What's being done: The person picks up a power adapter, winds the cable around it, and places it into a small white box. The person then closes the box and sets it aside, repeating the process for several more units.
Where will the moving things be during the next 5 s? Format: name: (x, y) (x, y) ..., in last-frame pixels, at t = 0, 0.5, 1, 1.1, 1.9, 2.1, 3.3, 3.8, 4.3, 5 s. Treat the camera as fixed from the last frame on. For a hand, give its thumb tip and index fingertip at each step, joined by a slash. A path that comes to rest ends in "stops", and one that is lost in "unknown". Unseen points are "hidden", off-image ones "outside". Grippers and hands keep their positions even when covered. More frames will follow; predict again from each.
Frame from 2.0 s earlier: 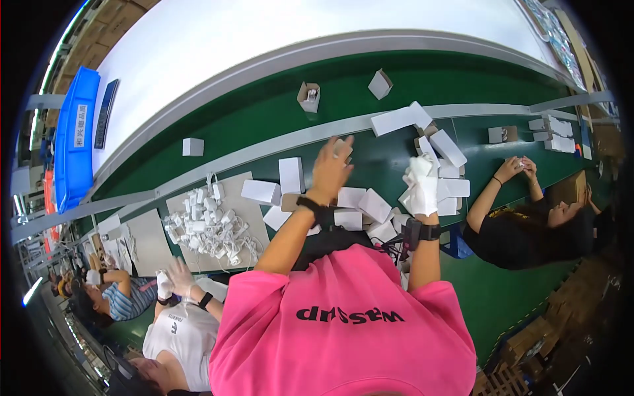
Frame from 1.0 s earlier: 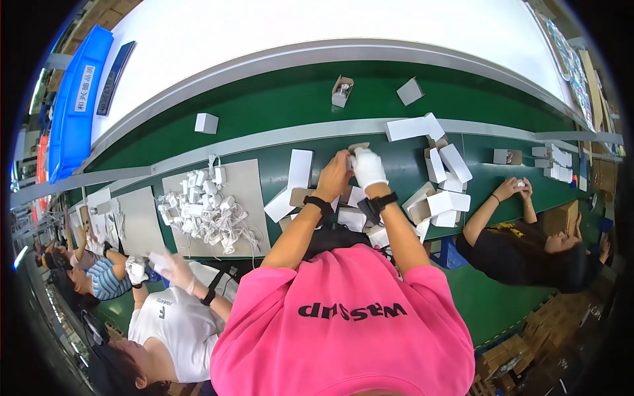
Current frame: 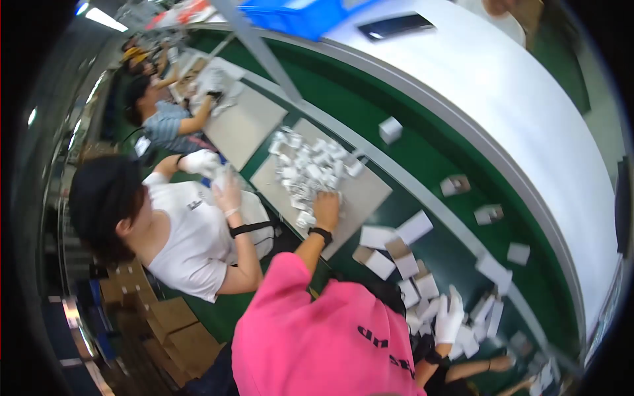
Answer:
white power adapter with cable: hidden (418, 204) (483, 279) (472, 283) (421, 294) (435, 298) (446, 337) (434, 271) (444, 263) (455, 187)
small white box: hidden hidden hidden hidden (437, 284) (437, 284) (426, 292) (440, 259) (440, 259) (453, 187)
left hand: (334, 201)/(334, 194) (393, 208)/(396, 209) (419, 292)/(427, 287) (421, 280)/(428, 274) (427, 299)/(436, 293) (431, 303)/(443, 299) (436, 283)/(443, 287) (444, 264)/(452, 264) (453, 259)/(460, 261) (421, 190)/(425, 178)
right hand: (445, 296)/(451, 285) (410, 254)/(419, 235) (460, 289)/(481, 274) (448, 292)/(472, 275) (427, 299)/(438, 287) (437, 304)/(448, 296) (447, 335)/(463, 334) (441, 275)/(454, 269) (450, 271)/(457, 268) (482, 270)/(495, 265)

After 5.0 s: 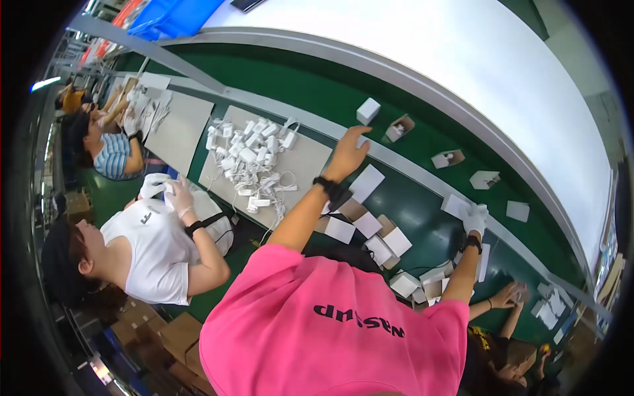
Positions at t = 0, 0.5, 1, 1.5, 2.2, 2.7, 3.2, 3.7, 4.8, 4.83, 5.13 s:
white power adapter with cable: (289, 140) (276, 137) (364, 236) (396, 253) (362, 259) (414, 255) (419, 255) (409, 217) (420, 209) (420, 203) (363, 111)
small white box: (477, 213) (400, 195) (404, 193) (404, 193) (404, 193) (404, 193) (414, 199) (409, 205) (423, 210) (423, 204) (363, 109)
small white box: (458, 208) (374, 205) (376, 203) stops
left hand: (362, 142)/(364, 127) (289, 146)/(284, 133) (353, 208)/(365, 201) (369, 245)/(378, 231) (369, 245)/(371, 237) (404, 256)/(417, 255) (410, 197)/(420, 193) (405, 207)/(419, 199) (414, 216)/(421, 200) (413, 213)/(419, 197) (363, 120)/(354, 105)
right hand: (460, 209)/(474, 200) (387, 219)/(396, 203) (356, 229)/(372, 212) (385, 260)/(406, 239) (354, 262)/(376, 239) (436, 259)/(428, 243) (416, 259)/(435, 244) (407, 222)/(420, 214) (423, 233)/(431, 218) (424, 235)/(434, 220) (416, 252)/(423, 241)

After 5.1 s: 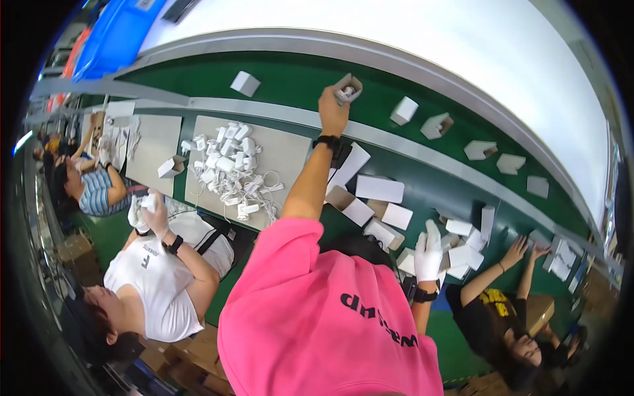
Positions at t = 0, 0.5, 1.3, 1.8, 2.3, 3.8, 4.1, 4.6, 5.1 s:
white power adapter with cable: (347, 92) (375, 87) stops
small white box: (347, 90) (373, 87) stops
white power adapter with cable: hidden (215, 162) (319, 244) (411, 233) (381, 225) (390, 246) (407, 247) (440, 249) (446, 238)
small white box: (379, 188) (379, 188) (379, 188) (379, 188) (379, 188) (379, 188) (379, 188) (379, 188) (394, 168)
left hand: (348, 102)/(336, 88) (238, 156)/(221, 154) (329, 221)/(346, 177) (377, 248)/(389, 232) (367, 211)/(370, 197) (347, 230)/(353, 224) (386, 220)/(398, 212) (379, 188)/(397, 170) (381, 173)/(386, 146)
right hand: (424, 235)/(429, 223) (413, 234)/(415, 224) (337, 226)/(346, 191) (421, 214)/(443, 190) (385, 214)/(397, 189) (356, 240)/(370, 221) (387, 226)/(389, 215) (427, 236)/(432, 229) (419, 217)/(427, 211)

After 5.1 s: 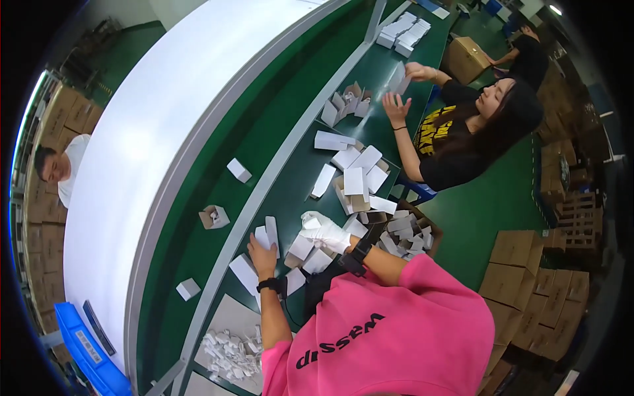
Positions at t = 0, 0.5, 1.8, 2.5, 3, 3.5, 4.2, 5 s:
white power adapter with cable: (311, 223) (301, 220) (262, 235) (210, 252) (204, 247) stops
small white box: (263, 238) (299, 246) (263, 236) (206, 252) (201, 259) stops
tangled white power adapters: hidden hidden hidden hidden hidden (260, 347) (275, 347) (259, 373)
left hand: (273, 245)/(250, 234) (290, 246)/(284, 227) (277, 237)/(266, 228) (224, 251)/(208, 250) (226, 300)/(212, 299) (276, 343)/(261, 348) (282, 350)/(279, 356) (259, 383)/(258, 373)
right hand: (301, 233)/(302, 220) (293, 223)/(291, 214) (275, 234)/(273, 224) (303, 233)/(293, 223) (308, 254)/(300, 244) (303, 262)/(293, 254) (298, 280)/(288, 274) (295, 294)/(285, 287)

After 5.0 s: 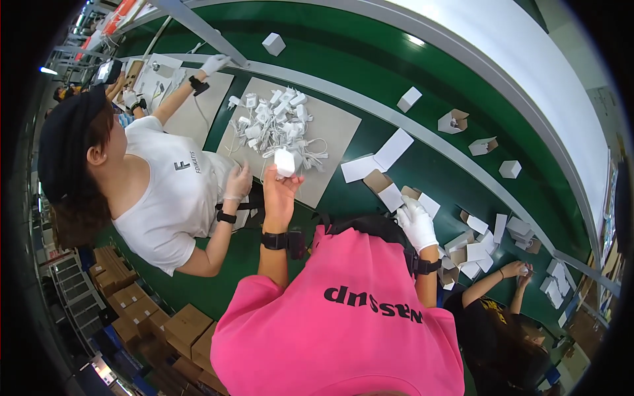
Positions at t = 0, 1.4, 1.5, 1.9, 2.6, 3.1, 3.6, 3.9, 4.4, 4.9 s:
tangled white power adapters: (285, 162) (306, 156) (302, 155) (305, 153) (297, 161) (300, 163) (296, 162) (287, 156) (265, 136) (244, 106)
left hand: (271, 163)/(283, 161) (311, 176)/(288, 158) (307, 169)/(282, 152) (307, 153)/(286, 136) (287, 153)/(280, 144) (291, 152)/(283, 134) (286, 152)/(281, 136) (275, 144)/(271, 130) (252, 127)/(252, 117) (233, 97)/(232, 88)
right hand: (401, 211)/(405, 199) (318, 157)/(320, 152) (318, 152)/(320, 142) (317, 164)/(316, 155) (307, 174)/(306, 161) (311, 172)/(311, 155) (308, 172)/(310, 157) (309, 171)/(311, 156) (305, 170)/(304, 157) (313, 155)/(313, 147)

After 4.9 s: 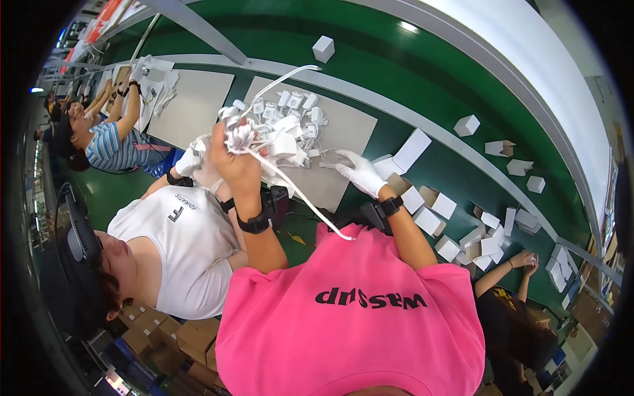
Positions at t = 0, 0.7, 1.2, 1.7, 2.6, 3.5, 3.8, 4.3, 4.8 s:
white power adapter with cable: hidden hidden hidden hidden (298, 137) (268, 131) (283, 145) (304, 164) (382, 164)
left hand: (243, 129)/(240, 117) (385, 25)/(384, 19) (392, 53)/(395, 44) (386, 42)/(389, 32) (309, 147)/(304, 133) (278, 144)/(263, 132) (290, 153)/(281, 145) (309, 177)/(299, 169) (361, 181)/(374, 172)
right hand: (338, 168)/(337, 155) (430, 237)/(435, 230) (431, 252)/(435, 248) (429, 251)/(435, 245) (431, 229)/(436, 216) (388, 205)/(385, 182) (326, 151)/(322, 139) (324, 115)/(325, 107) (378, 172)/(376, 141)

